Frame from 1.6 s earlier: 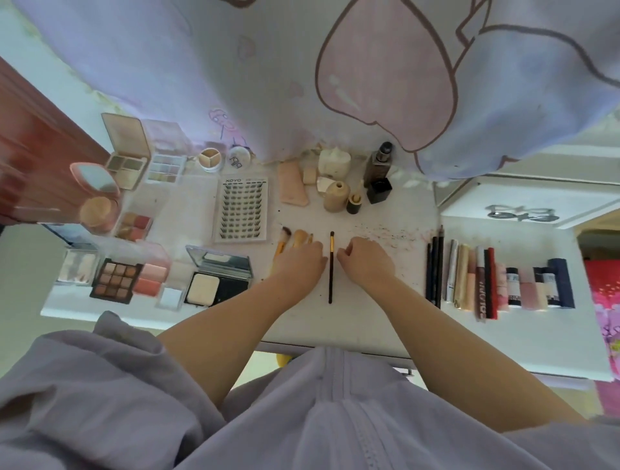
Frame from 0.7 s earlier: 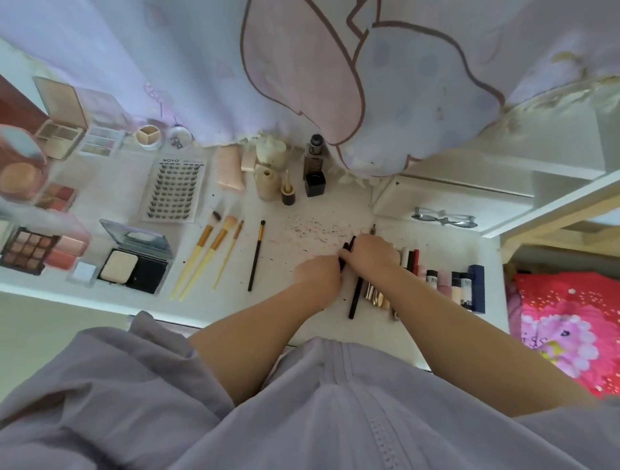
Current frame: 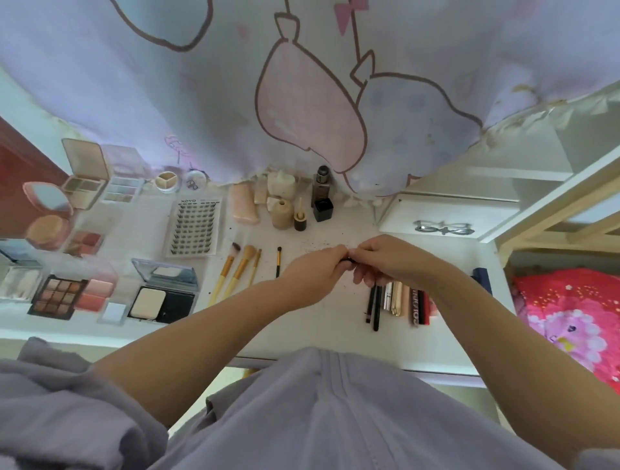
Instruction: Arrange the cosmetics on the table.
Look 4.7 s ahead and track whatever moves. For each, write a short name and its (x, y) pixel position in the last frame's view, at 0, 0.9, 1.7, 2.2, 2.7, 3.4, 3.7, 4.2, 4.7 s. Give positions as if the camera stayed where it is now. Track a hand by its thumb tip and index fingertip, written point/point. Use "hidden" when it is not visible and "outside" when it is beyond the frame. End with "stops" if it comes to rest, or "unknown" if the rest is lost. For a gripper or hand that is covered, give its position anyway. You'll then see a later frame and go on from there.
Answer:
slim black eyeliner pen: (339, 260) (296, 282) (279, 280) stops
black eyeliner cap: (356, 261) (319, 273) (287, 271) stops
slim black eyeliner pen: (370, 301) (370, 301) (370, 287) (365, 267) (343, 283) (293, 278) (284, 279) (296, 272) (296, 272)
black eyeliner cap: hidden hidden hidden hidden (356, 283) (314, 274) (304, 286) stops
long black eyebrow pencil: (378, 296) (378, 296) (378, 296) (378, 296) (378, 296) (378, 296) (378, 296) (378, 282) (342, 283)
left hand: (347, 260)/(346, 264) (298, 261)/(293, 271) (371, 272)/(361, 272) (360, 270)/(355, 272) (348, 282)/(340, 289) (301, 258)/(290, 268) (296, 258)/(282, 268) (379, 275)/(367, 276) (362, 247)/(366, 259)
right hand: (347, 250)/(348, 271) (326, 276)/(330, 280) (380, 255)/(380, 264) (368, 245)/(378, 264) (351, 279)/(354, 294) (317, 275)/(322, 283) (307, 271)/(317, 282) (380, 239)/(389, 247) (357, 241)/(364, 256)

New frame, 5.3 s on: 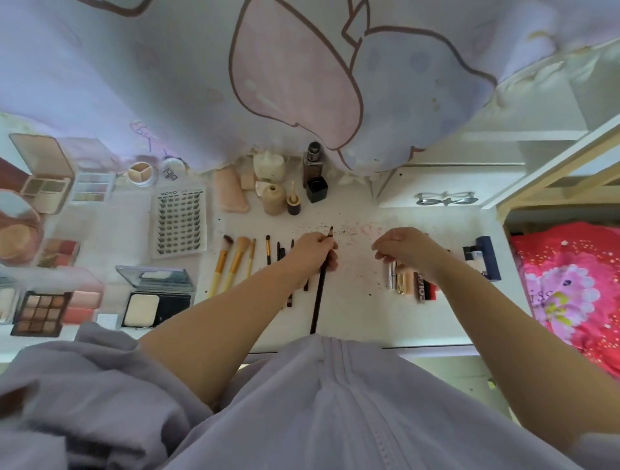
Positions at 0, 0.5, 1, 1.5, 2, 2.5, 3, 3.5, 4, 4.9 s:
silver mascara tube: (392, 274) (392, 274) (393, 269) (384, 246) (360, 244) (345, 257) (350, 252) (344, 258) (355, 264) hidden
mascara wand with silver handle: hidden hidden hidden hidden (375, 230) (365, 249) (373, 244) (394, 247) (421, 257) (339, 282)
left hand: (330, 240)/(338, 249) (317, 231)/(310, 245) (361, 238)/(351, 245) (380, 250)/(368, 249) (357, 238)/(357, 246) (351, 250)/(344, 256) (356, 247)/(350, 253) (350, 253)/(342, 264) (359, 256)/(357, 257) (346, 242)/(332, 249)
right hand: (374, 246)/(372, 250) (334, 262)/(343, 265) (390, 233)/(391, 238) (384, 224)/(395, 236) (371, 228)/(368, 235) (365, 241)/(367, 256) (373, 234)/(372, 255) (404, 246)/(407, 252) (435, 270)/(423, 269) (355, 262)/(364, 276)

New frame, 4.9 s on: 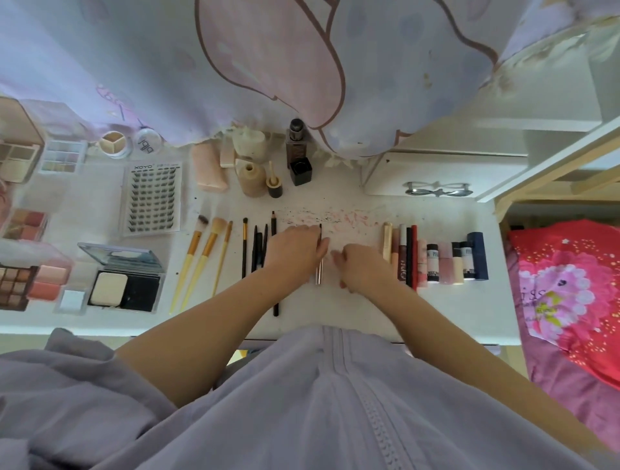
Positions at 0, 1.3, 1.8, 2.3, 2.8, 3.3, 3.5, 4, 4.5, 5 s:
gold mascara tube: (387, 244) (374, 249) (350, 260) (331, 276) (347, 293) (362, 303) (367, 303) (345, 298) (358, 273) (335, 257)
mascara wand with gold handle: hidden (409, 248) (384, 261) (363, 275) (379, 287) (393, 290) (399, 290) (430, 284) (370, 272) (339, 260)
left hand: (326, 231)/(312, 237) (379, 243)/(371, 248) (358, 251)/(353, 254) (342, 260)/(338, 262) (357, 271)/(352, 271) (366, 274)/(359, 273) (372, 271)/(362, 272) (343, 264)/(327, 282) (350, 250)/(340, 259) (331, 239)/(312, 238)
right hand: (335, 252)/(344, 266) (397, 223)/(402, 247) (376, 229)/(374, 258) (363, 246)/(359, 265) (379, 259)/(373, 277) (389, 263)/(383, 274) (385, 257)/(380, 281) (431, 274)/(417, 277) (362, 270)/(364, 278) (333, 259)/(345, 268)

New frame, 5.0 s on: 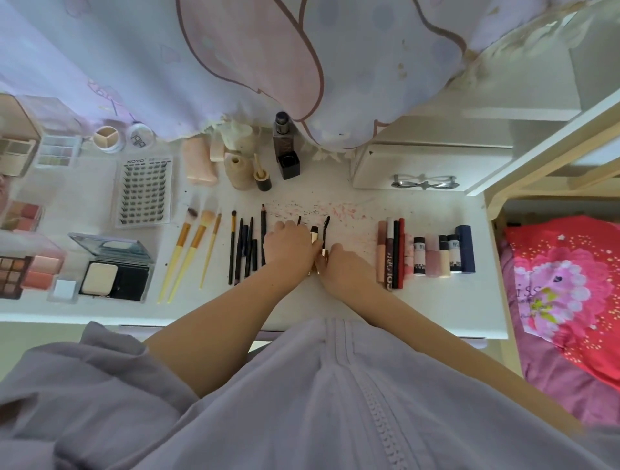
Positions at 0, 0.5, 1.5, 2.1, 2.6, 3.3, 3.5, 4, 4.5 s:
mascara wand with gold handle: (324, 252) (334, 263) stops
peach lip gloss tube: (381, 262) (381, 251) (350, 245) (348, 256) (341, 253) (309, 240) (320, 234) (335, 251) hidden
lip gloss applicator with dusty pink cap: hidden hidden (379, 250) (377, 268) (371, 264) (410, 249) (401, 254) (356, 257) hidden
left hand: (318, 232)/(300, 231) (381, 243)/(368, 237) (355, 243)/(347, 246) (354, 254)/(347, 253) (348, 252)/(340, 252) (313, 238)/(309, 238) (330, 230)/(325, 236) (335, 239)/(319, 244) (350, 225)/(342, 223)
right hand: (319, 251)/(332, 260) (390, 221)/(385, 231) (373, 228)/(373, 247) (375, 237)/(368, 256) (371, 245)/(367, 259) (416, 239)/(412, 244) (411, 253)/(395, 248) (351, 255)/(358, 260) (375, 222)/(377, 233)

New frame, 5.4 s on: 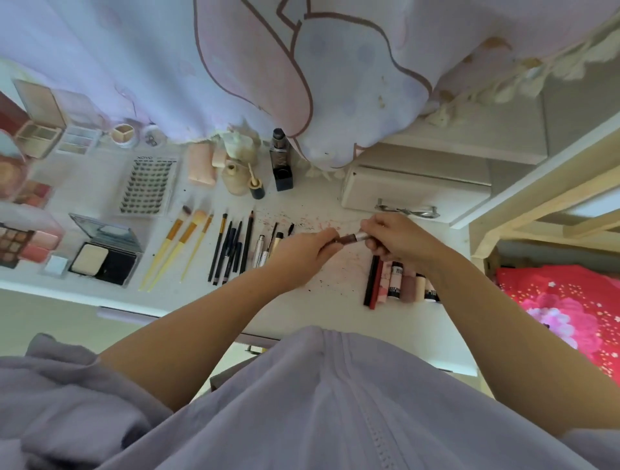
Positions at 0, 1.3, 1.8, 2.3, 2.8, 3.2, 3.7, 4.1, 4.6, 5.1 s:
brown lettered lip gloss tube: (339, 240) (304, 261) (308, 255) (309, 252) (311, 255) (273, 222) (316, 259) (310, 267) (318, 261) (318, 261)
lip gloss applicator with silver cap: (362, 235) (337, 264) (341, 258) (341, 258) (350, 264) (383, 268) (327, 270) (315, 267) (338, 251) (338, 251)
short black makeup pen: (371, 280) (371, 280) (371, 280) (371, 280) (371, 280) (371, 280) (371, 280) (371, 280) (379, 252) (381, 253)
left hand: (339, 240)/(331, 240) (325, 248)/(322, 245) (327, 245)/(323, 241) (327, 245)/(321, 244) (323, 249)/(317, 247) (274, 222)/(278, 219) (322, 253)/(304, 253) (322, 252)/(308, 245) (372, 261)/(362, 255) (372, 253)/(367, 252)
right hand: (360, 221)/(360, 235) (357, 236)/(353, 259) (360, 235)/(355, 245) (358, 241)/(355, 250) (365, 247)/(357, 259) (398, 267)/(389, 268) (330, 272)/(336, 285) (327, 268)/(336, 283) (387, 240)/(384, 250) (374, 240)/(386, 262)

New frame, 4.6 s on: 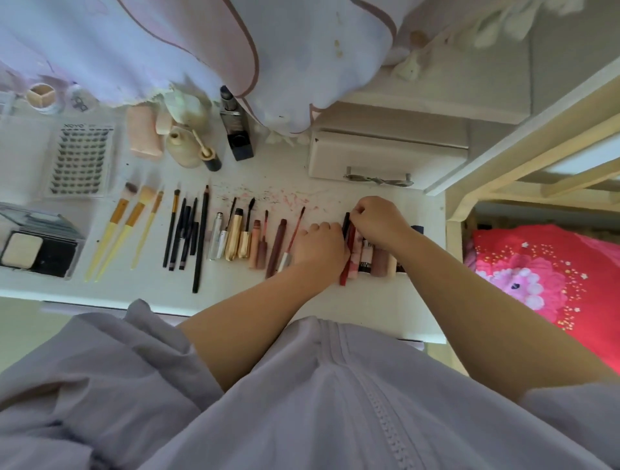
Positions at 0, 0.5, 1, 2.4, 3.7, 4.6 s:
short black makeup pen: (345, 231) (339, 230) (323, 258) hidden (294, 269) (294, 269)
black makeup pen cap: hidden hidden (355, 252) hidden hidden (304, 255)
red lip liner pencil: (348, 254) (348, 254) (348, 254) (350, 250) (339, 243) (313, 252)
left hand: (343, 236)/(333, 229) (341, 230)/(336, 228) (320, 255)/(318, 258) (334, 234)/(327, 228) (341, 248)/(337, 250) (327, 213)/(308, 224)
right hand: (359, 212)/(355, 223) (342, 216)/(354, 240) (361, 248)/(357, 257) (354, 220)/(363, 240) (340, 237)/(342, 264) (334, 245)/(331, 248)

